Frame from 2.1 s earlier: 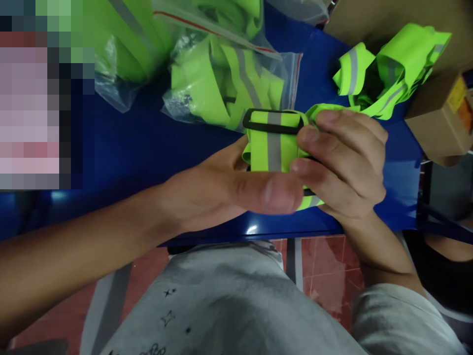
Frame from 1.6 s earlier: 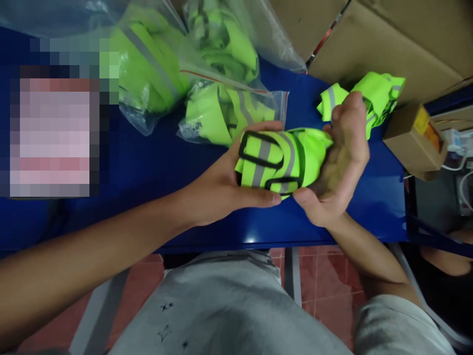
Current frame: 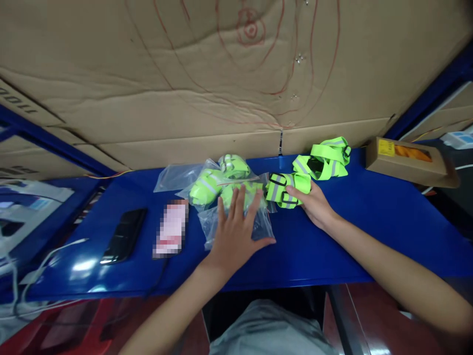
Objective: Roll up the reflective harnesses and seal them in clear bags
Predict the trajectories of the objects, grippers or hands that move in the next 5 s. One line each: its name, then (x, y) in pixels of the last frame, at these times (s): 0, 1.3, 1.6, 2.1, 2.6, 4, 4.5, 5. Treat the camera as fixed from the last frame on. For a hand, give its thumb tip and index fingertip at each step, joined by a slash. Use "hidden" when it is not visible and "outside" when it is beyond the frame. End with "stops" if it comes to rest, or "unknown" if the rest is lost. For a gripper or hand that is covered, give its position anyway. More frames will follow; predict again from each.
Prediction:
neon green reflective harness: (287, 189) (284, 199) (280, 207) (278, 212) (275, 217) (265, 223) (257, 239) (251, 242)
clear zip bag: (236, 223) (239, 214) (236, 221) (248, 252) (250, 261) (256, 250) (256, 253) (254, 244)
left hand: (271, 238)/(259, 192) (275, 225)/(263, 183) (279, 238)/(269, 188) (279, 237)/(272, 189) (275, 236)/(272, 188) (278, 235)/(272, 197) (282, 244)/(276, 201) (264, 204)/(263, 199)
right hand: (285, 186)/(289, 177) (278, 203)/(285, 187) (278, 216)/(277, 188) (272, 223)/(273, 196) (269, 223)/(268, 199) (274, 214)/(271, 221) (270, 233)/(254, 230) (276, 238)/(263, 206)

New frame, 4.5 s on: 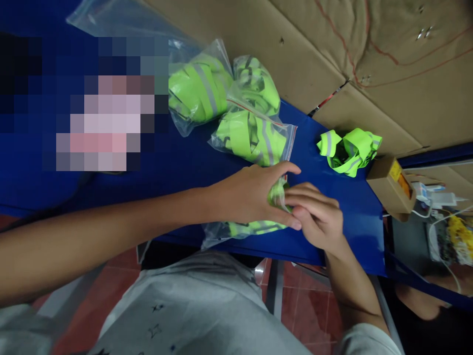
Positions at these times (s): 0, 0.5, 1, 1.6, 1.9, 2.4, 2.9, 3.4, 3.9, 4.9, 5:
neon green reflective harness: (265, 210) (252, 208) (255, 210) (257, 201) (262, 200) (264, 203) (264, 210) (264, 213) (259, 224) (250, 237) (250, 238)
clear zip bag: (248, 219) (246, 208) (254, 207) (255, 199) (260, 198) (262, 201) (261, 207) (261, 211) (256, 221) (246, 236) (245, 236)
left hand: (303, 232)/(300, 174) (301, 174)/(290, 163) (306, 184)/(299, 163) (293, 160)/(289, 170) (291, 158)/(294, 170) (290, 163)/(294, 172) (292, 172)/(292, 184) (294, 177)/(282, 192) (293, 213)/(289, 208) (289, 233)/(262, 219) (290, 234)/(261, 219)
right hand: (292, 212)/(275, 201) (285, 217)/(300, 176) (309, 201)/(317, 169) (300, 176)/(297, 185) (307, 172)/(306, 188) (299, 179)/(307, 190) (296, 183)/(300, 194) (293, 189)/(302, 199) (288, 201)/(304, 209) (278, 210)/(285, 217) (276, 210)/(287, 216)

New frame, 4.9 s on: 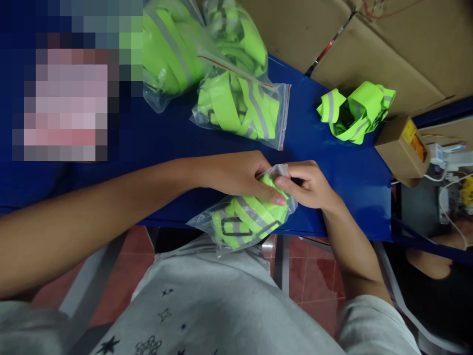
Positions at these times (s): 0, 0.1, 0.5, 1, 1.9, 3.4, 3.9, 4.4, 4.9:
neon green reflective harness: (248, 215) (248, 216) (244, 217) (294, 159) (298, 104) stops
clear zip bag: (244, 214) (243, 215) (240, 216) (292, 161) (299, 102) stops
neon green reflective harness: (357, 111) (357, 111) (357, 111) (357, 111) (357, 111) (294, 145) (306, 124) (301, 166) (256, 103)
left hand: (287, 207)/(257, 195) (288, 208)/(257, 195) (291, 210)/(256, 195) (289, 182)/(298, 134) (268, 120)/(289, 92) (296, 150)/(301, 94) (270, 94)/(271, 81) (278, 169)/(301, 158) outside
right hand: (273, 185)/(283, 192) (271, 184)/(285, 190) (274, 179)/(290, 193) (353, 123)/(335, 148) (305, 135)/(321, 104) (326, 137)/(314, 142) (341, 137)/(365, 100) (306, 167)/(299, 121) (275, 190)/(269, 190)

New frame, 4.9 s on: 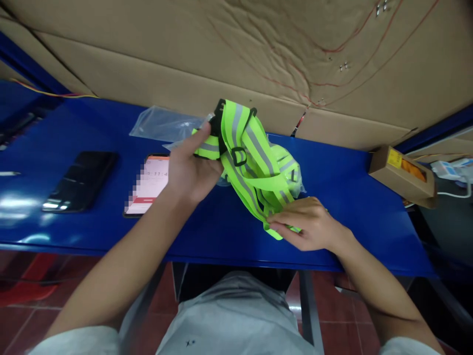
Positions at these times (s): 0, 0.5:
neon green reflective harness: (253, 168) (278, 212)
left hand: (209, 122)/(224, 119) (270, 183)/(277, 180)
right hand: (273, 222)/(270, 223) (278, 200)/(278, 175)

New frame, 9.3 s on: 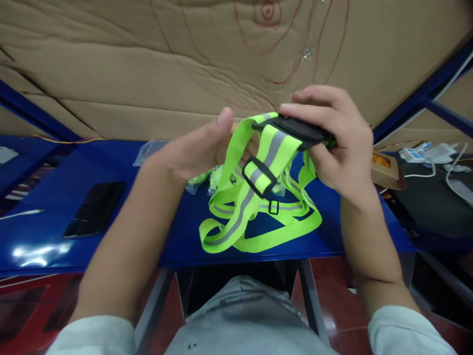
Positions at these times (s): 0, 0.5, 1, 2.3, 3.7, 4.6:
neon green reflective harness: (262, 182) (258, 203) (249, 204) (254, 200) (253, 193) (253, 196)
right hand: (304, 138)/(275, 117) (269, 190)/(263, 145) (280, 203)/(257, 183) (253, 174)/(251, 156) (253, 149)/(248, 146) (250, 140)/(241, 140)

